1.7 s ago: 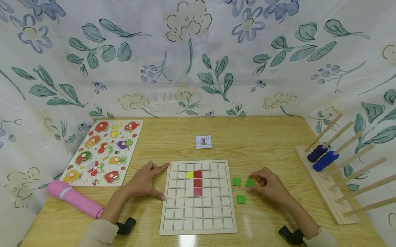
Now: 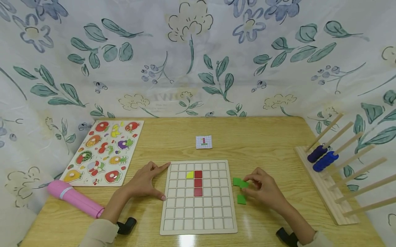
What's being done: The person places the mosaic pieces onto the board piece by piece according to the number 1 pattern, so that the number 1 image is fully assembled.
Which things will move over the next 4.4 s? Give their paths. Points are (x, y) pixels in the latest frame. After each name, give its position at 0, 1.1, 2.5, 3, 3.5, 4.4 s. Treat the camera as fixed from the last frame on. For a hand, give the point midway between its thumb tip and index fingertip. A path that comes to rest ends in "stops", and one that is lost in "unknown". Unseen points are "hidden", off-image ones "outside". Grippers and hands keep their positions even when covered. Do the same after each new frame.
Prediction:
green square mosaic tile: (244, 185) (224, 191) (197, 199) (193, 203) (190, 200) (189, 201)
right hand: (239, 187) (216, 193) (191, 202) (187, 206) (184, 203) (183, 203)

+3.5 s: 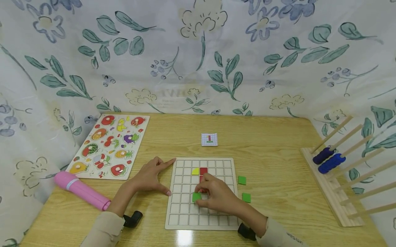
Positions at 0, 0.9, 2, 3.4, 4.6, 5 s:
right hand: (191, 199) (189, 199) (197, 188) (235, 177) (238, 183) (236, 182)

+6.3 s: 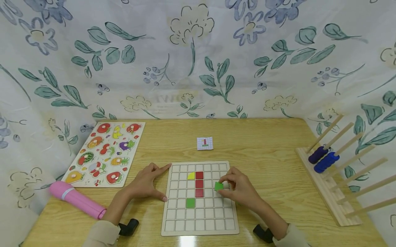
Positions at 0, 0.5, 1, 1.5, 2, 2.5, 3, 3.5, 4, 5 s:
green square mosaic tile: (219, 186) (210, 190) (203, 192) (200, 193) (200, 201) stops
right hand: (214, 189) (204, 192) (197, 195) (195, 195) (195, 203) (195, 205) (195, 205) (200, 198) (214, 196) (231, 199)

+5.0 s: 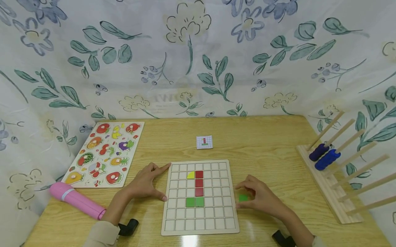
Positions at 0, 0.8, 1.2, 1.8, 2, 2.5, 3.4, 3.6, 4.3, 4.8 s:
green square mosaic tile: (243, 198) (243, 198) (243, 199) (239, 196) (235, 195) (225, 197) (213, 198) (211, 198) (205, 197) (204, 193)
right hand: (231, 199) (237, 201) (237, 201) (232, 199) (230, 198) (220, 199) (207, 201) (206, 201) (200, 200) (200, 196)

